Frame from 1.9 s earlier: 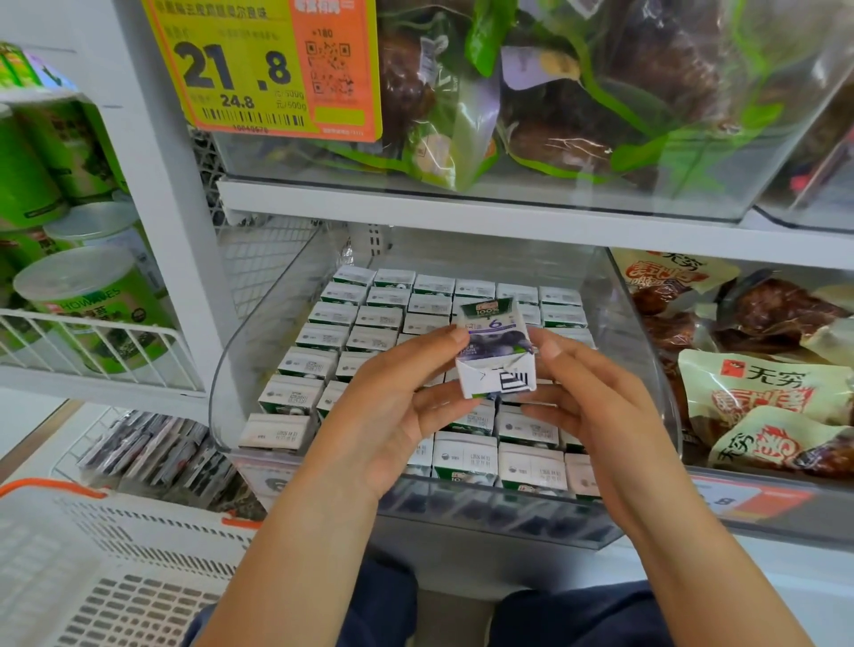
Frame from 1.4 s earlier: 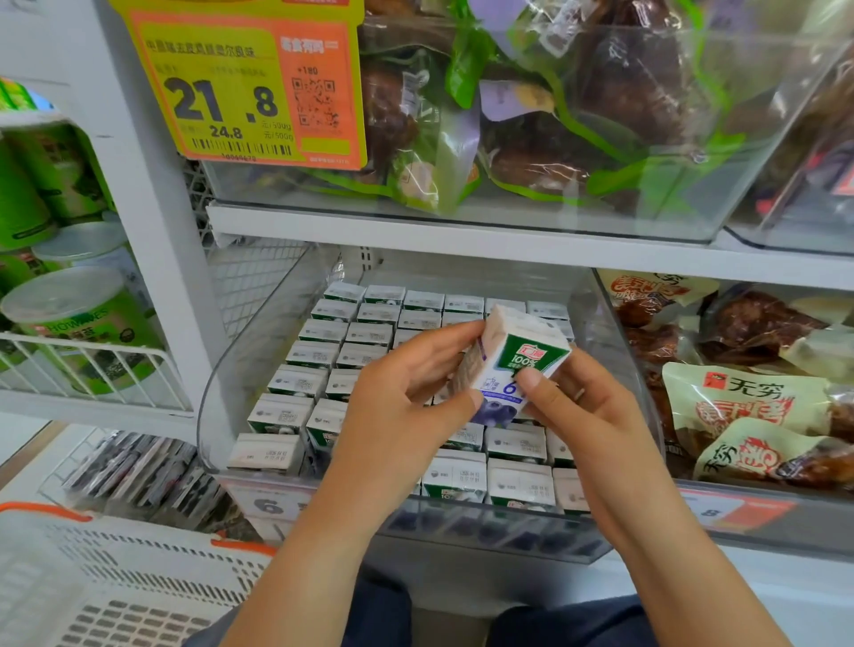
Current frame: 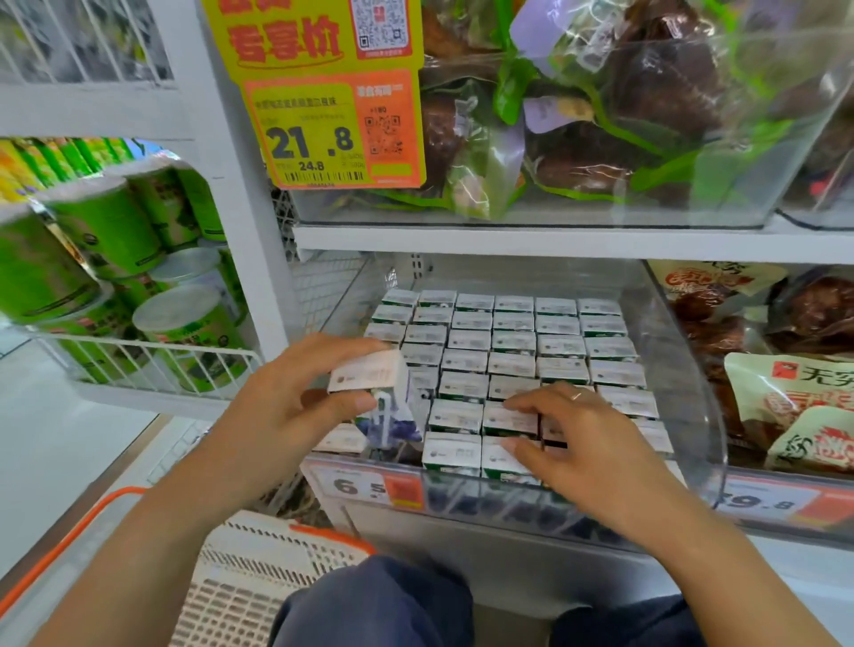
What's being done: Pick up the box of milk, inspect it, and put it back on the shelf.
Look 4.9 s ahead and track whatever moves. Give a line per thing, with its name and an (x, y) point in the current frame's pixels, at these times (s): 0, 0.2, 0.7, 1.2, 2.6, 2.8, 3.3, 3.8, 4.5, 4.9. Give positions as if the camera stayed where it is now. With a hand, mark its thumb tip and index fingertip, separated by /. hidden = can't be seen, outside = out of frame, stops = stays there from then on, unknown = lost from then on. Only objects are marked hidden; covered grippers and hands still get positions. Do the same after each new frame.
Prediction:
small white, green and purple drink carton: (378, 396) (383, 414) (398, 444) hidden (388, 433) stops
small white, green and purple drink carton: (452, 452) (452, 452) (452, 452) (461, 450) (523, 371) (522, 369) (528, 368) (520, 364) (551, 358) (559, 353)
left hand: (375, 397)/(396, 350) (381, 414)/(402, 369) (396, 431)/(427, 415) (462, 457)/(451, 430) (527, 393)/(511, 336) (512, 380)/(506, 329) (505, 368)/(525, 341) (520, 367)/(513, 333) (514, 375)/(538, 343) (545, 415)/(556, 335)
right hand: (501, 435)/(497, 395) (504, 435)/(498, 396) (505, 434)/(497, 400) (504, 433)/(496, 399) (545, 397)/(546, 355) (536, 398)/(544, 352) (520, 395)/(546, 350) (546, 372)/(541, 351) (558, 373)/(532, 365) (583, 347)/(542, 342)

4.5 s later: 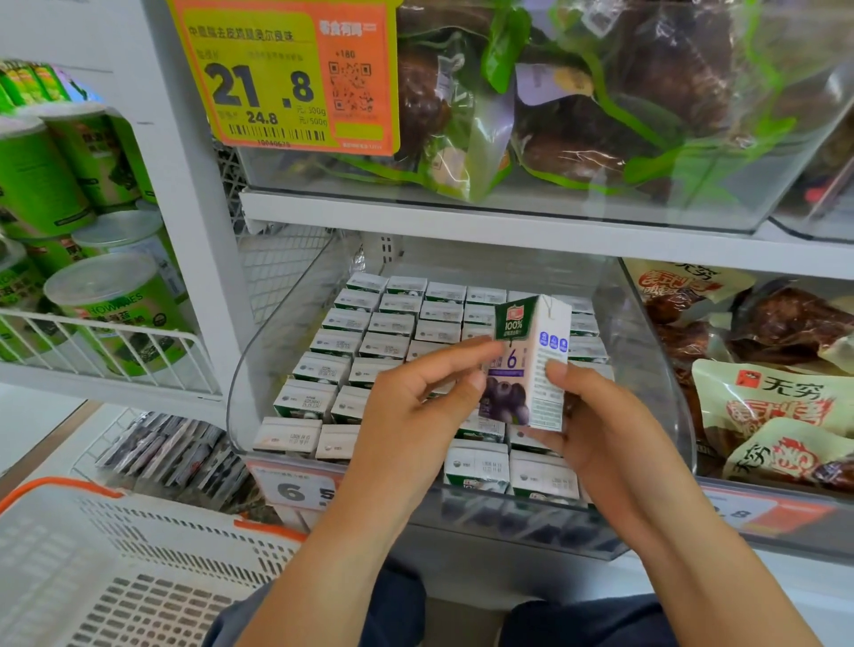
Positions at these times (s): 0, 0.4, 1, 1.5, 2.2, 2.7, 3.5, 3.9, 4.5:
small white, green and purple drink carton: (528, 362) (538, 355) (497, 334) (523, 353) (450, 426) (404, 455) (426, 460) stops
small white, green and purple drink carton: (418, 411) (418, 411) (418, 411) (418, 411) (418, 411) (418, 411) (419, 410) (439, 380) (537, 387)
left hand: (486, 375)/(514, 342) (516, 420)/(534, 334) (488, 360)/(502, 332) (462, 365)/(499, 345) (378, 435)/(387, 384) (369, 423)/(387, 382) (398, 426)/(374, 373) (389, 418)/(372, 376) (535, 367)/(530, 377)
right hand: (533, 375)/(505, 365) (561, 350)/(517, 340) (553, 365)/(534, 360) (565, 366)/(538, 354) (435, 440)/(449, 383) (399, 453)/(406, 441) (394, 418)/(393, 380) (444, 354)/(449, 327) (566, 342)/(550, 332)

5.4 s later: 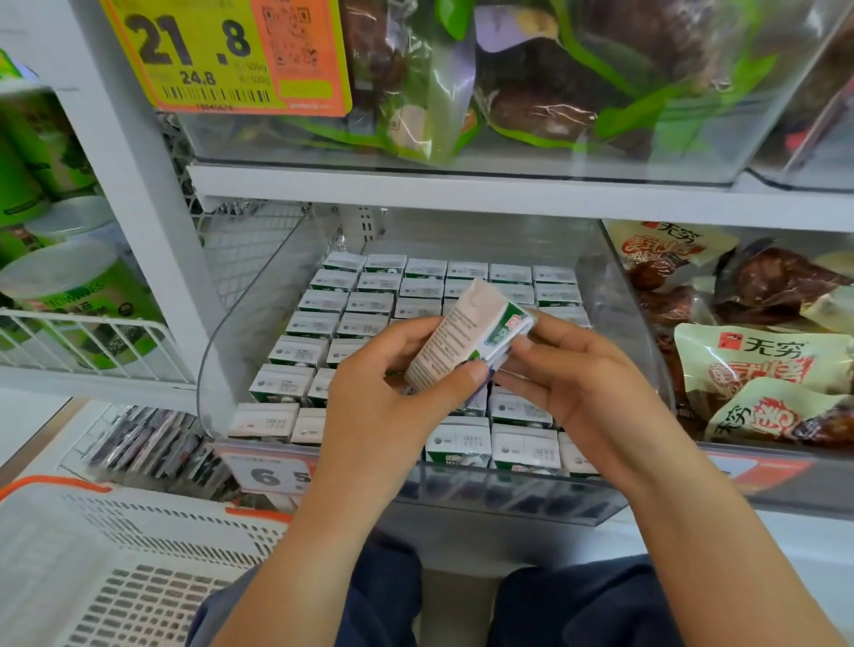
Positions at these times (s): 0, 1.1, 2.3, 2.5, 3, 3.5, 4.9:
small white, green and purple drink carton: (468, 343) (470, 354) (480, 344) (478, 344) (464, 355) (467, 341) (406, 388)
left hand: (488, 366)/(467, 317) (466, 338)/(476, 316) (473, 404)/(453, 306) (465, 397)/(445, 292) (468, 405)/(456, 321) (471, 378)/(449, 305) (429, 403)/(427, 352)
right hand: (506, 343)/(478, 313) (472, 355)/(495, 308) (510, 377)/(507, 299) (502, 382)/(506, 304) (434, 401)/(480, 310) (470, 320)/(496, 310) (454, 396)/(454, 368)

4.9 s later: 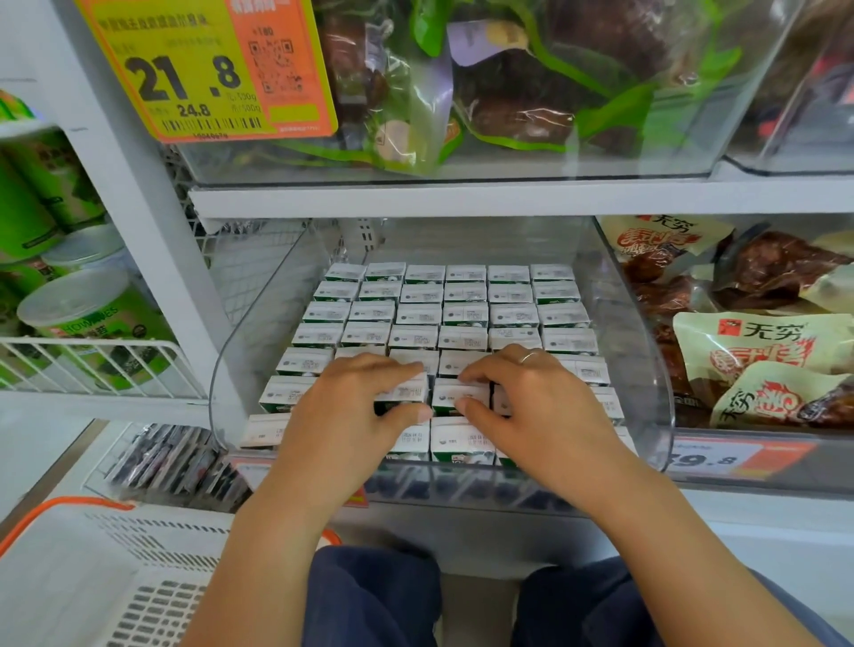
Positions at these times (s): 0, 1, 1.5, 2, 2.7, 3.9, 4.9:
small white, green and purple drink carton: (415, 360) (417, 365) (427, 317) (452, 369) (444, 347) (442, 349) (451, 336)
left hand: (432, 405)/(428, 356) (417, 367)/(423, 330) (411, 269)/(415, 267) (408, 313)/(422, 306) (404, 318)/(415, 310) (400, 319)/(402, 309) (435, 329)/(420, 290)
right hand: (457, 396)/(456, 369) (455, 390)/(453, 362) (469, 350)/(469, 324) (465, 365)/(456, 332) (471, 366)/(454, 328) (466, 373)/(455, 331) (442, 387)/(459, 320)

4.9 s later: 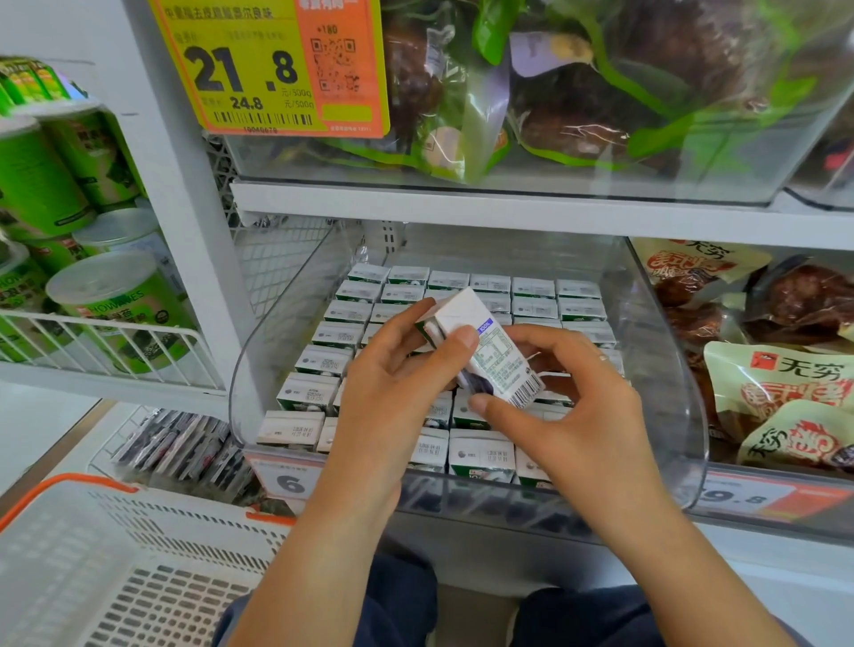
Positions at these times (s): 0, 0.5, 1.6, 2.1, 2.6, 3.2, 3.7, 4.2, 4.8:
small white, green and purple drink carton: (484, 350) (473, 349) (490, 349) (478, 347) (480, 356) (490, 360) (471, 372) (394, 333) (437, 360)
left hand: (469, 342)/(451, 299) (446, 327)/(455, 305) (479, 351)/(482, 323) (503, 370)/(461, 287) (454, 342)/(458, 312) (492, 335)/(493, 332) (493, 365)/(473, 326) (389, 337)/(386, 286) (436, 362)/(445, 319)
right hand: (469, 401)/(493, 334) (515, 364)/(482, 344) (526, 349)/(485, 354) (511, 367)/(485, 341) (516, 364)/(497, 332) (455, 404)/(511, 363) (465, 404)/(479, 348) (469, 416)/(466, 376) (472, 423)/(467, 385)

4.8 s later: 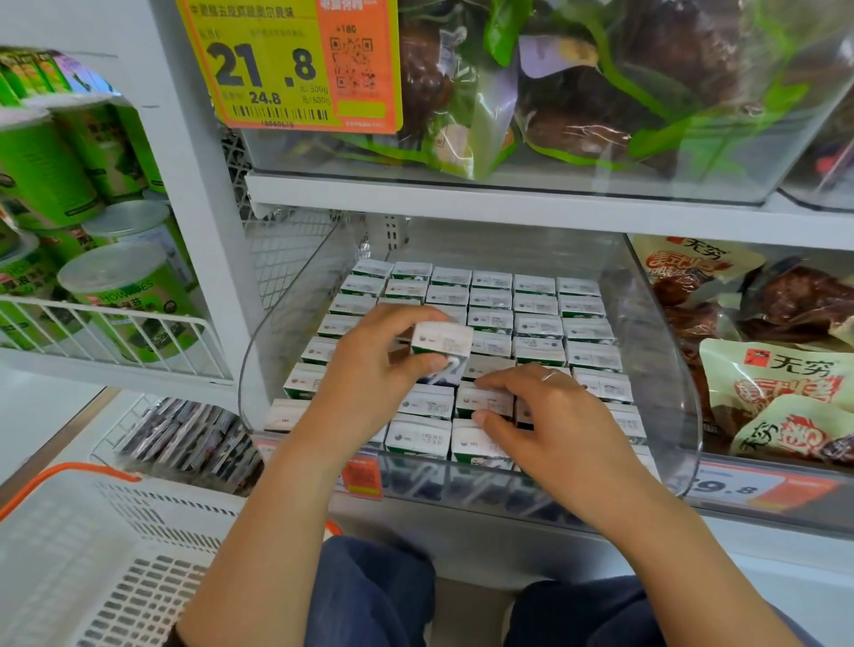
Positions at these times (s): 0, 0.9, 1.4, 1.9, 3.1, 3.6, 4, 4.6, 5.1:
small white, green and purple drink carton: hidden (442, 339) (445, 316) (511, 365) (526, 352) (525, 343) (525, 344) (530, 345) (507, 332)
left hand: (440, 354)/(450, 312) (445, 349)/(441, 321) (448, 308)/(439, 277) (493, 315)/(492, 305) (516, 331)/(519, 330) (508, 332)/(523, 331) (506, 330)/(520, 329) (563, 371)/(548, 331) (544, 345)/(542, 315)
right hand: (474, 413)/(469, 376) (476, 410)/(477, 376) (475, 407)/(472, 372) (508, 361)/(497, 334) (558, 327)/(532, 318) (566, 326)/(538, 316) (555, 334)/(525, 326) (549, 337)/(539, 309) (541, 348)/(508, 357)

